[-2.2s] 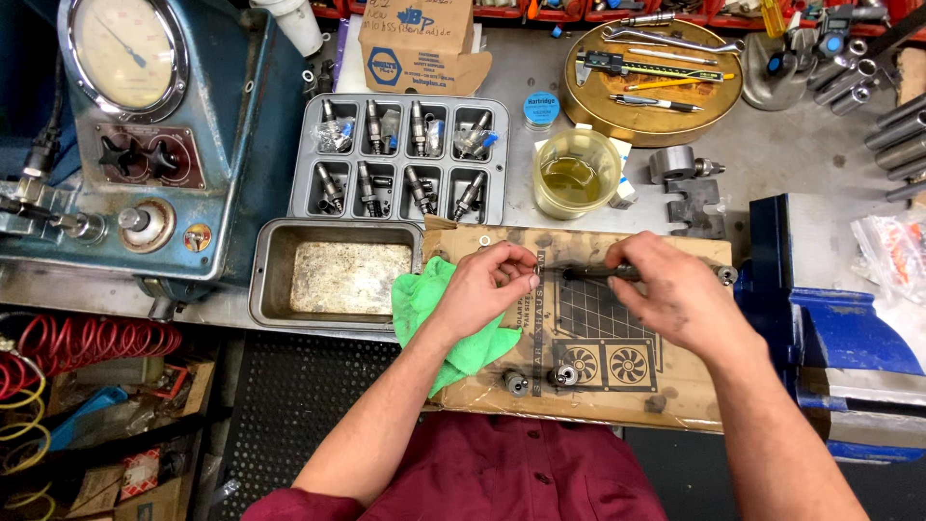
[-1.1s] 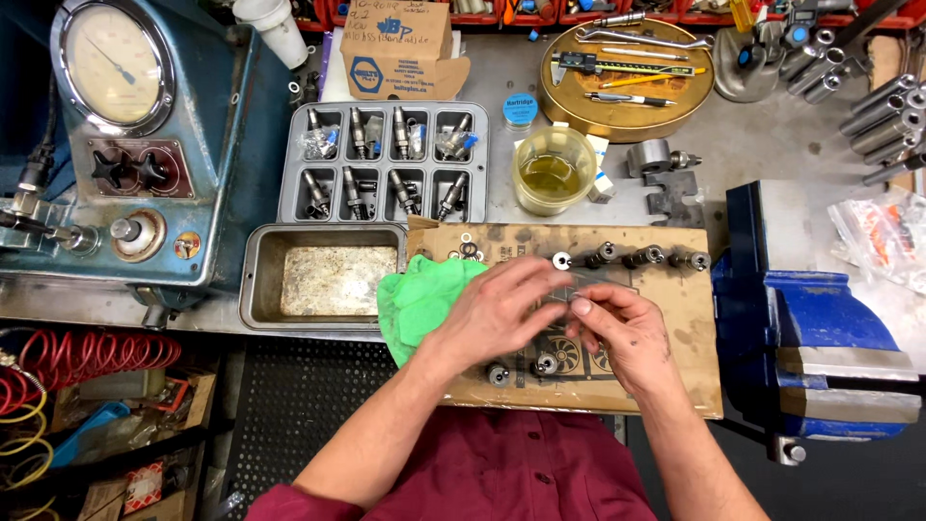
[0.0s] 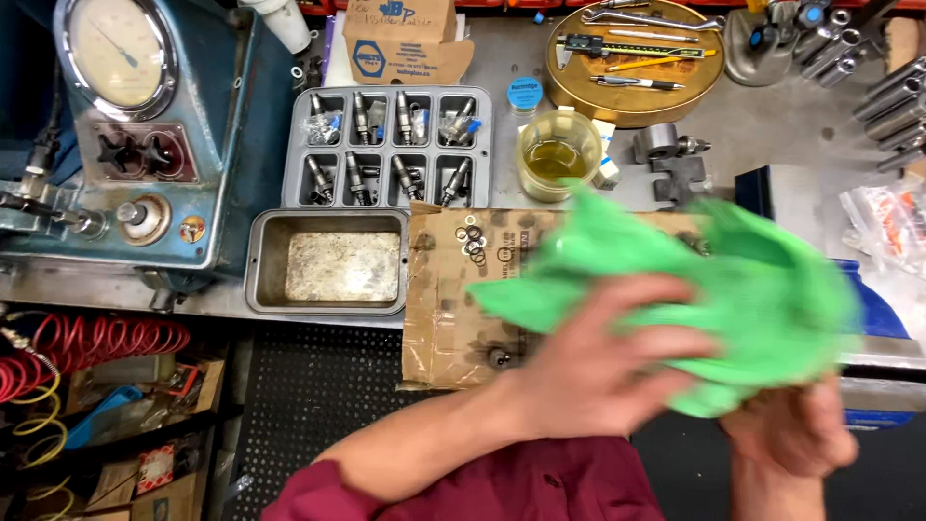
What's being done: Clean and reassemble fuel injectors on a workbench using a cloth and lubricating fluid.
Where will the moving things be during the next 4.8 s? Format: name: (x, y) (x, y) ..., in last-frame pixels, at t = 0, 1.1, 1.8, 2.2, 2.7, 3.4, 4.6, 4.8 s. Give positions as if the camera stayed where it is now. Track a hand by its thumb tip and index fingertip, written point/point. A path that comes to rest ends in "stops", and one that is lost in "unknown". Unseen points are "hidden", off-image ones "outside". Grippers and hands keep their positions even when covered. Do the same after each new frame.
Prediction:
green microfiber cloth: (694, 297) (657, 334) (657, 334) (659, 335) (759, 378) (665, 384) (593, 388) (593, 388)
dark steel fuel injector: hidden hidden (621, 234) (720, 216) (719, 291) (718, 374) (477, 303) (475, 304)
left hand: (693, 373)/(711, 346) (472, 250)/(465, 248) (468, 253)/(465, 239) (635, 384)/(650, 344) (698, 356)/(748, 359) (681, 339)/(688, 374) (488, 311)/(490, 310) (485, 313)/(486, 308)
right hand: (809, 397)/(772, 302) (500, 222)/(510, 227) (624, 243)/(633, 214) (762, 217)/(721, 199) (773, 427)/(734, 376) (731, 421)/(740, 373) (539, 245)/(540, 235) (527, 237)/(531, 226)

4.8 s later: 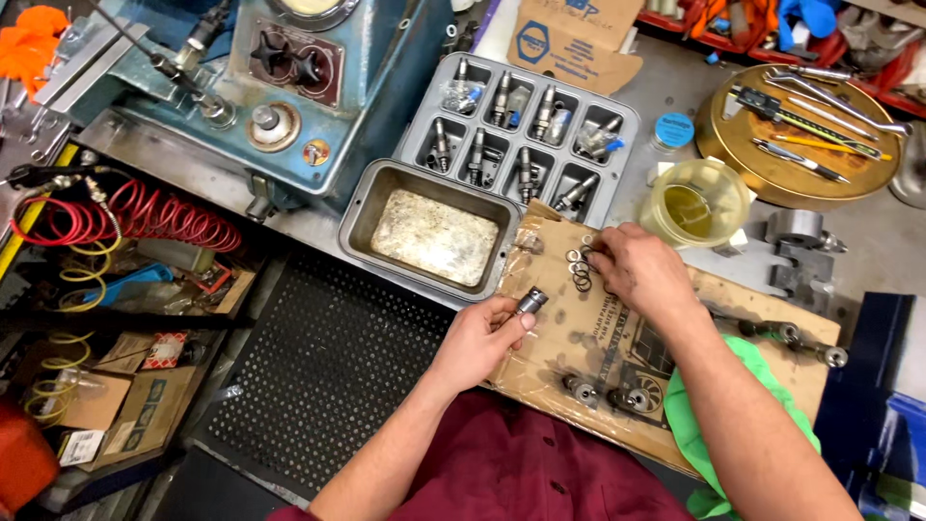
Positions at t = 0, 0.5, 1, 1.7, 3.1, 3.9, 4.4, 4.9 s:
dark steel fuel injector: (525, 307) (532, 299) (528, 292) (523, 294) (547, 274) (554, 335) (542, 346) (531, 356)
small black O-ring: hidden hidden hidden hidden (604, 263) (571, 354) hidden hidden
left hand: (529, 319)/(529, 314) (538, 309)/(537, 307) (532, 304)/(532, 300) (530, 303)/(530, 298) (551, 281)/(550, 269) (552, 333)/(549, 342) (524, 338)/(519, 356) (516, 335)/(509, 369)
right hand: (593, 260)/(599, 250) (597, 261)/(606, 255) (603, 286)/(613, 283) (605, 274)/(613, 271) (617, 253)/(617, 252) (583, 339)/(580, 349) (567, 348)/(554, 343) (554, 362)/(543, 343)

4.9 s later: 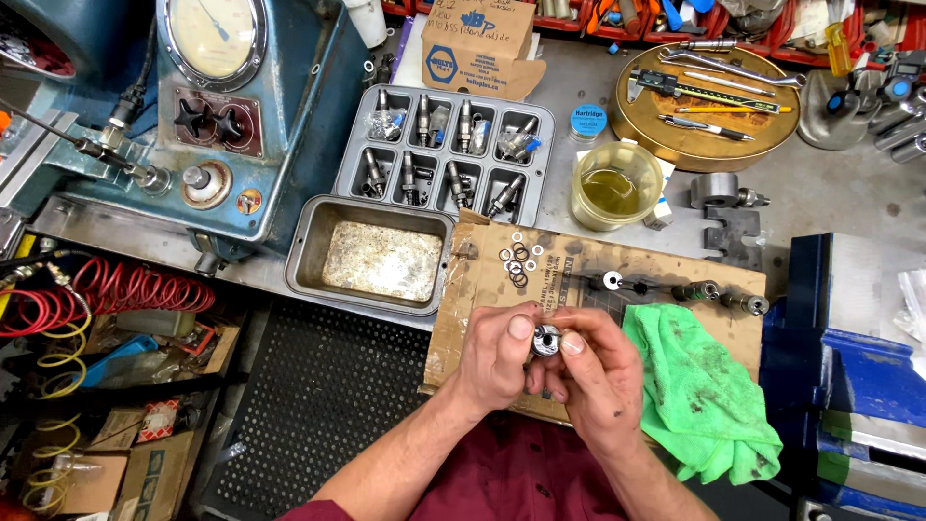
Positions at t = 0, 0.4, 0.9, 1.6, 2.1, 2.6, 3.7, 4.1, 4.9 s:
green microfiber cloth: (697, 391) (697, 391) (697, 391) (678, 390) (660, 403) (667, 412) (613, 399) (697, 407) (730, 411)
dark steel fuel injector: (546, 340) (542, 359) (544, 363) (560, 334) (616, 383) hidden (590, 363) (594, 379) (630, 395)
left hand: (527, 320)/(527, 358) (525, 335)/(516, 364) (529, 342)/(521, 365) (554, 349)/(567, 324) (627, 409)/(624, 372) (609, 386)/(604, 381) (596, 375)/(591, 347) (597, 399)/(590, 365) (573, 360)/(573, 313)
right hand: (569, 342)/(555, 326) (558, 334)/(547, 346) (546, 331)/(544, 351) (684, 371)/(700, 353) (687, 388)/(663, 381) (618, 393)/(626, 378) (620, 393)/(619, 350) (728, 364)/(739, 375) (594, 400)/(595, 384)

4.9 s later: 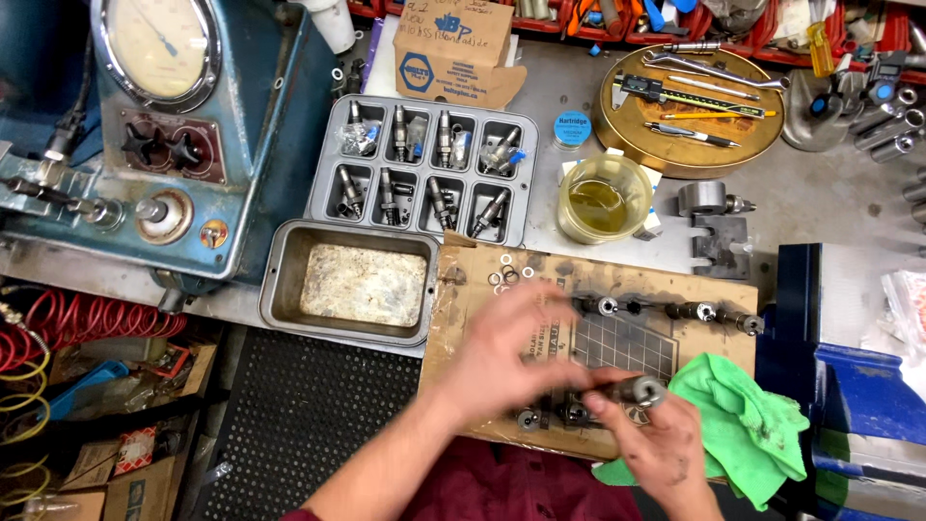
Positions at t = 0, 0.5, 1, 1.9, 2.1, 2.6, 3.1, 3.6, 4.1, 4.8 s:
green microfiber cloth: (731, 427) (731, 427) (731, 427) (731, 427) (731, 427) (731, 427) (731, 427) (658, 403) (645, 400) (621, 375)
dark steel fuel injector: (631, 392) (690, 406) (707, 429) (697, 422) (684, 391) (622, 340) (566, 313) (585, 339) stops
left hand: (574, 362)/(570, 312) (494, 284)/(494, 286) (524, 239)/(524, 238) (531, 233)/(523, 226) (506, 233)/(496, 243) (471, 327)/(460, 338) (538, 300)/(533, 265) (545, 297)/(549, 273) (553, 300)/(558, 281) (585, 327)/(584, 265)
right hand: (593, 398)/(594, 382) (649, 410)/(646, 400) (649, 420)/(648, 409) (642, 414)/(643, 399) (633, 396)/(631, 381) (592, 346)/(592, 336) (568, 336)/(582, 328) (697, 366)/(701, 344) (661, 348)/(668, 323) (636, 312)/(643, 300)

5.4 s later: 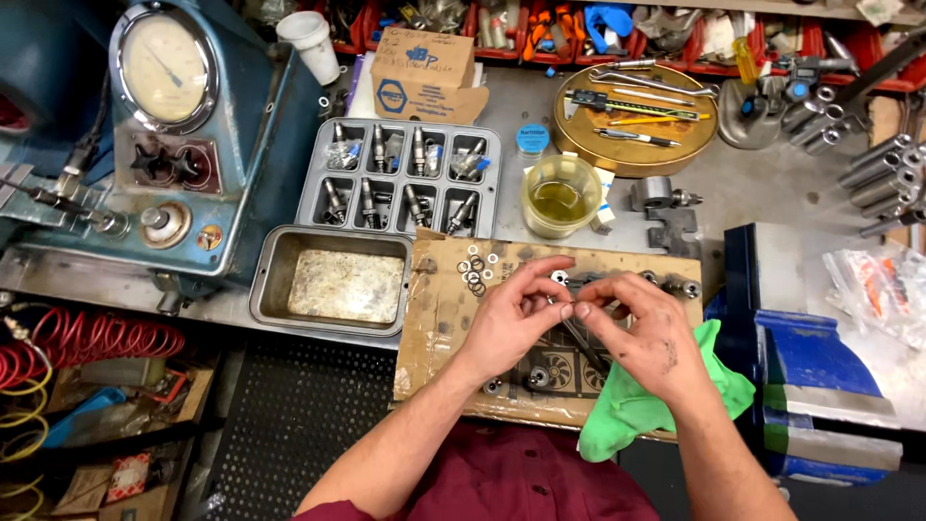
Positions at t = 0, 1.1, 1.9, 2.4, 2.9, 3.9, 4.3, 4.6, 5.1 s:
dark steel fuel injector: (582, 340) (599, 354) (502, 262) (506, 258) (518, 284) (543, 328) (560, 337) (561, 308) (522, 337)
left hand: (569, 311)/(570, 264) (587, 332)/(593, 335) (508, 291)/(505, 267) (506, 280)/(511, 249) (529, 285)/(510, 303) (555, 344)/(537, 331) (551, 336)/(556, 331) (544, 309)/(563, 302) (521, 309)/(541, 304)
right hand: (579, 306)/(581, 302) (564, 204)/(569, 201) (576, 162)/(577, 158) (545, 236)/(545, 231) (565, 275)/(560, 271) (576, 333)/(559, 318) (575, 316)/(567, 326) (590, 312)/(567, 292) (537, 327)/(531, 324)

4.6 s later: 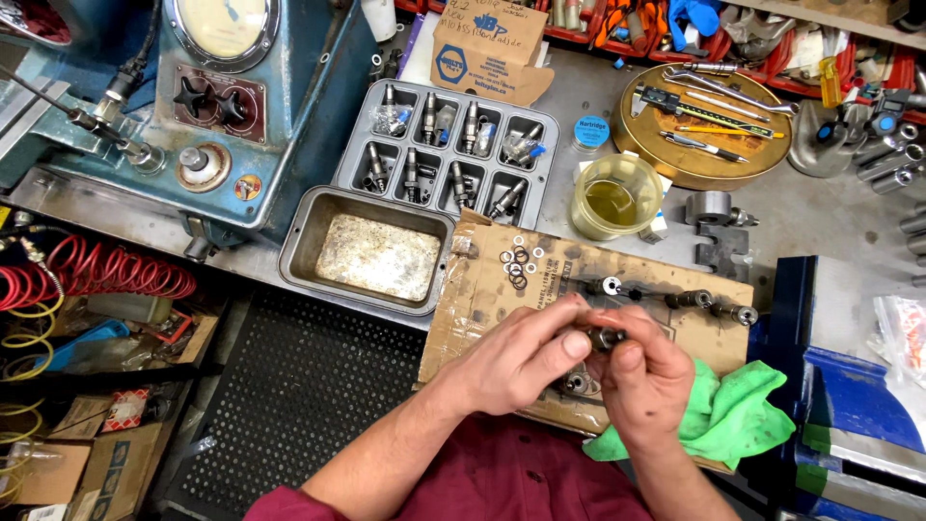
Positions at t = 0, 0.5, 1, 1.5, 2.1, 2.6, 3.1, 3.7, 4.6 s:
dark steel fuel injector: (598, 339) (544, 354) (546, 380) (547, 389) (532, 374) (533, 372) (540, 367) (555, 378) (551, 351)
left hand: (583, 340)/(597, 330) (545, 324)/(567, 323) (529, 347)/(557, 340) (542, 375)/(550, 363) (541, 385)/(548, 366) (532, 394)/(560, 370) (551, 391)/(570, 368) (559, 395)/(573, 368) (553, 367)/(565, 341)
right hand: (626, 346)/(601, 318) (559, 345)/(552, 339) (549, 382)/(532, 366) (553, 384)/(544, 419) (548, 392)/(554, 435) (546, 391)/(546, 433) (567, 391)/(568, 432) (571, 377)/(524, 404) (565, 355)/(520, 352)

